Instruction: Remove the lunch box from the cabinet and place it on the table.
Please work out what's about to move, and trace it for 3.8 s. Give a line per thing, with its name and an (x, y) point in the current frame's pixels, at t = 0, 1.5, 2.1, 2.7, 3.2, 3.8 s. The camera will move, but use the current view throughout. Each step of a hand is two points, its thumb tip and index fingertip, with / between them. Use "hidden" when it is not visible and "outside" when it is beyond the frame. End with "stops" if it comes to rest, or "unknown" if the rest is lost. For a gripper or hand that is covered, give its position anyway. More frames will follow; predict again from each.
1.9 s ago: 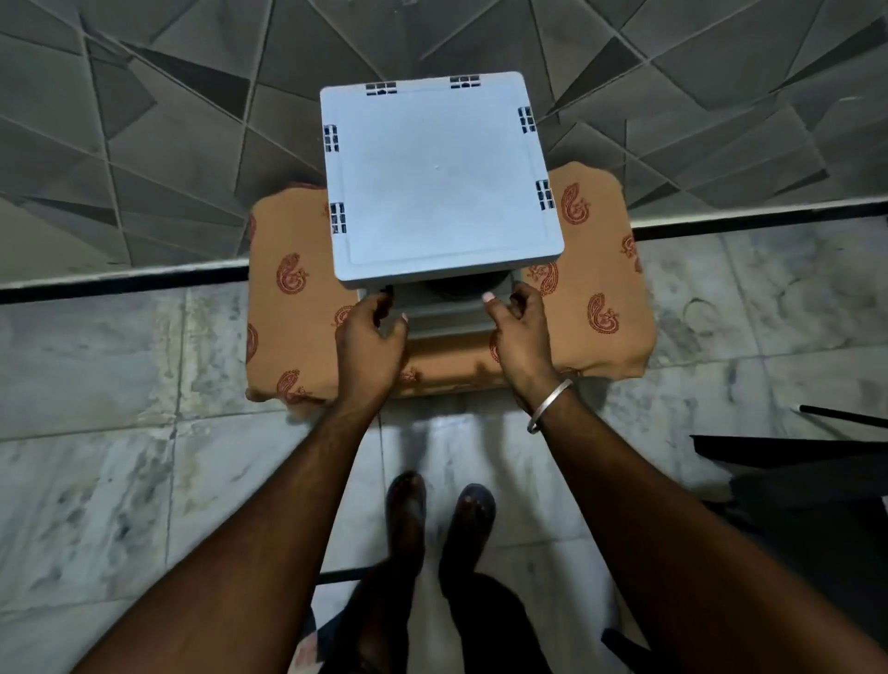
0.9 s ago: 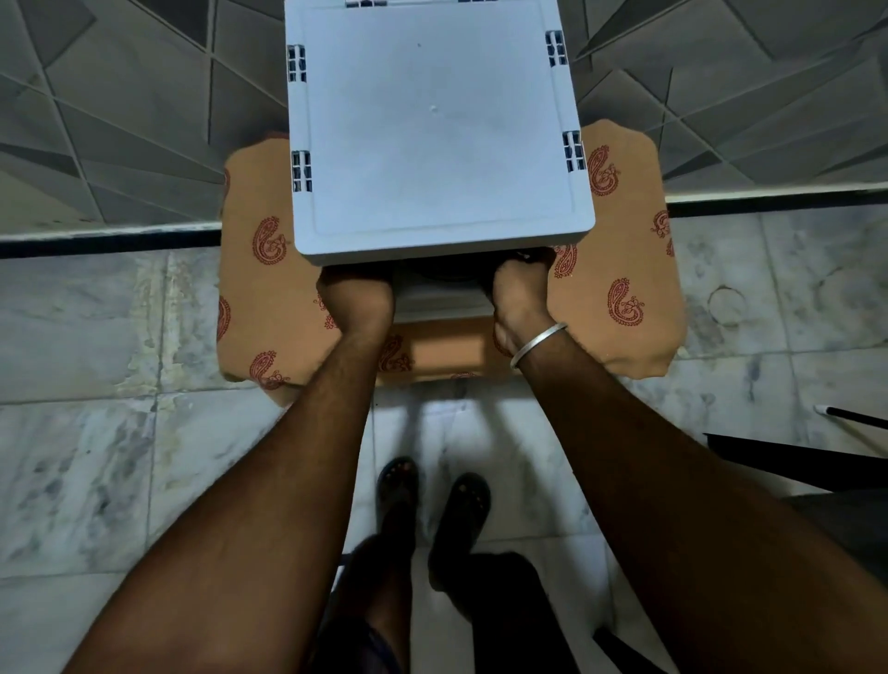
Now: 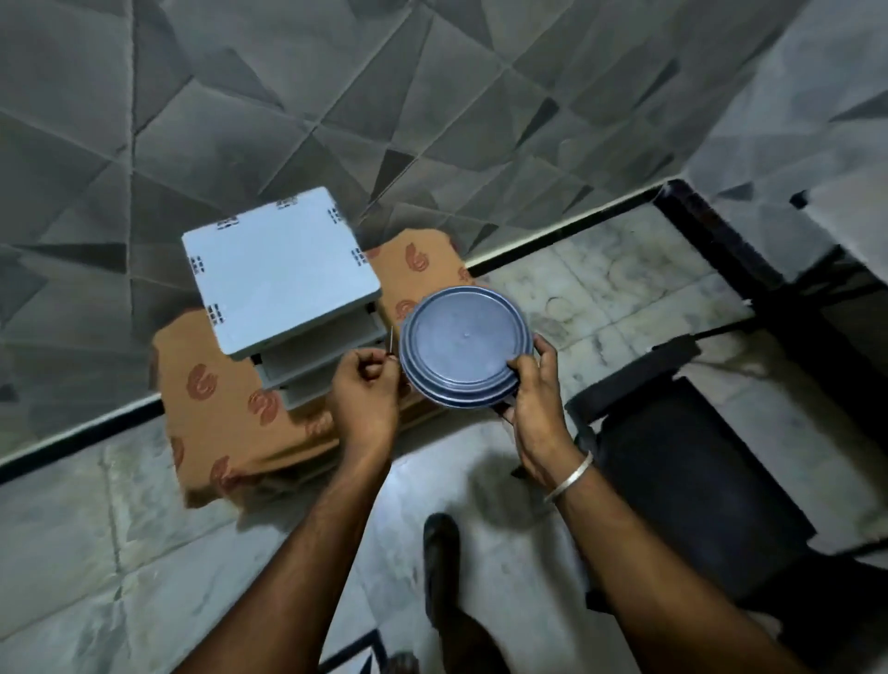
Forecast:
small round grey lunch box: (465, 346) hidden hidden outside outside outside
small black-handled screwdriver: (390, 347) hidden outside outside outside outside

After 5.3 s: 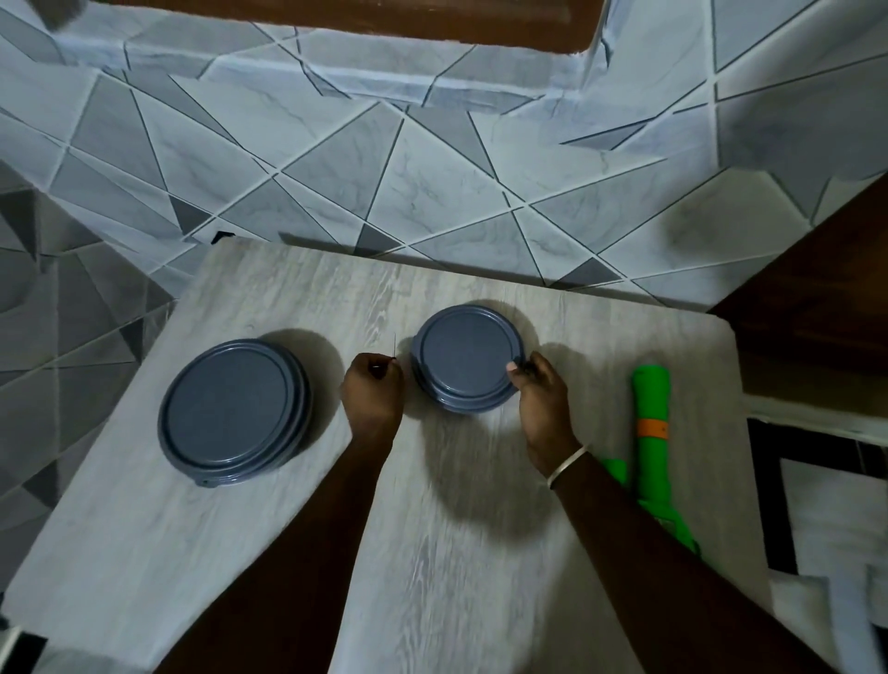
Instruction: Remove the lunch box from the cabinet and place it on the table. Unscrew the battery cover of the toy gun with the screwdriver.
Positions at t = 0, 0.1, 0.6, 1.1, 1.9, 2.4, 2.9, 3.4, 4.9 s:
small black-handled screwdriver: (380, 366) (386, 363) (385, 377) (379, 387) stops
green and orange toy gun: (658, 507) (658, 507) (658, 507) (658, 507) (658, 507) (658, 507) (658, 507) (654, 516) (479, 570)
left hand: (393, 365)/(392, 363) (383, 369)/(380, 368) (379, 379)/(365, 374) (367, 439)/(368, 426) (389, 454)/(396, 451) (380, 484)/(384, 476) (495, 594)/(493, 589) (624, 521)/(593, 490) (352, 468)/(344, 447)
right hand: (509, 366)/(512, 357) (509, 365)/(526, 354) (500, 396)/(518, 373) (455, 469)/(475, 439) (396, 484)/(398, 457) (411, 536)/(406, 518) (581, 635)/(578, 639) (721, 642)/(740, 608) (423, 624)/(390, 604)

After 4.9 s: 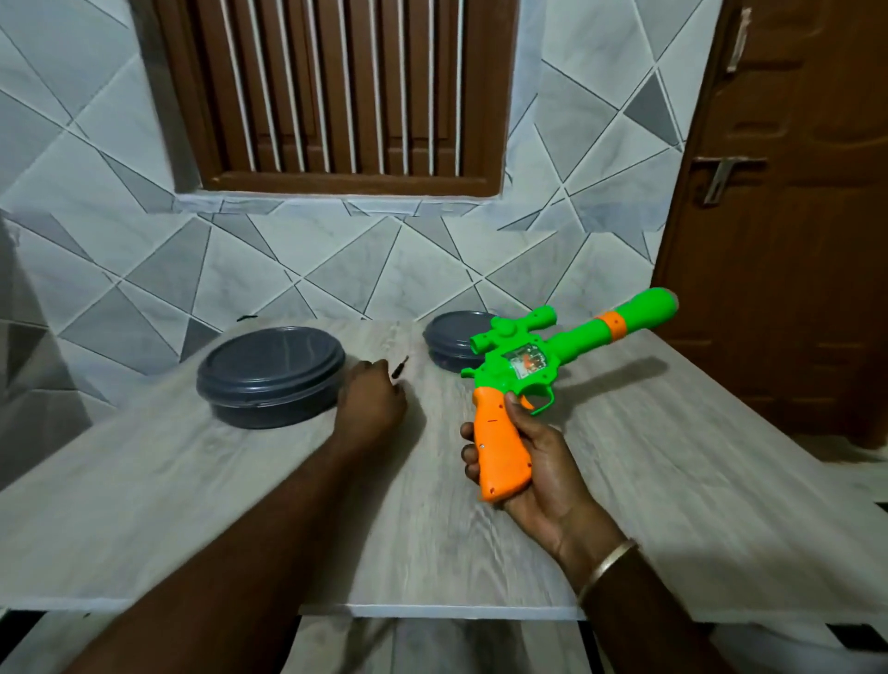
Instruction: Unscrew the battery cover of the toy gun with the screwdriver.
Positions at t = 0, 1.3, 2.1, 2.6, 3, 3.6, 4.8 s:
small black-handled screwdriver: (398, 370) (451, 354) (511, 383) (518, 390) (526, 386) (514, 390) (507, 387)
green and orange toy gun: (534, 360) (603, 390) (615, 398) (619, 401) (615, 400) (609, 398) (604, 398)
left hand: (395, 383)/(384, 378) (441, 355)/(444, 351) (519, 401)/(520, 376) (534, 404)/(528, 381) (527, 410)/(544, 363) (525, 401)/(538, 361) (521, 394)/(524, 363)
right hand: (502, 395)/(465, 406) (517, 426)/(521, 411) (539, 419)/(538, 407) (529, 421)/(531, 411) (530, 419)/(526, 403) (533, 420)/(530, 401) (529, 421)/(524, 413)

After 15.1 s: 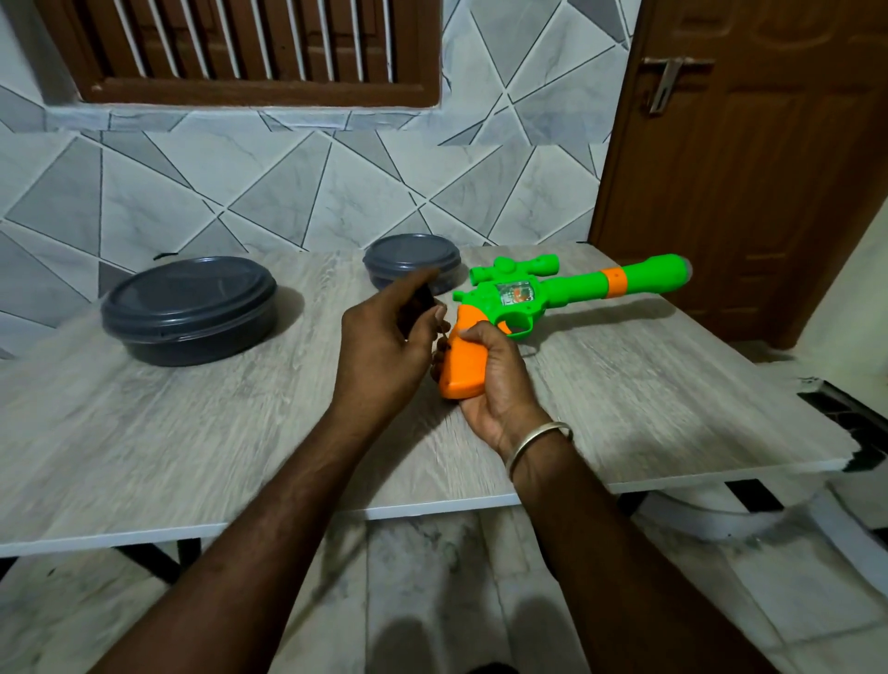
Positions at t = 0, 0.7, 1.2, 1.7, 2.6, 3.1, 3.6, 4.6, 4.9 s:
small black-handled screwdriver: (433, 304) (408, 304) (408, 324) (416, 332) (394, 354) hidden hidden (390, 355) (390, 355)
green and orange toy gun: (522, 293) (522, 294) (522, 288) (522, 286) (522, 285) (523, 286) (517, 236) (407, 289) (453, 246)
left hand: (439, 303)/(437, 263) (411, 291)/(394, 267) (403, 301)/(387, 296) (408, 309)/(392, 312) (393, 318)/(379, 311) (406, 337)/(393, 328) (414, 306)/(443, 324) (462, 349)/(491, 333) (442, 355)/(463, 348)
right hand: (458, 335)/(453, 324) (456, 333)/(444, 338) (454, 334)/(446, 337) (445, 338)/(438, 341) (447, 341)/(445, 335) (447, 342)/(443, 337) (472, 275)/(466, 286) (456, 337)/(459, 301) (445, 302)/(441, 314)

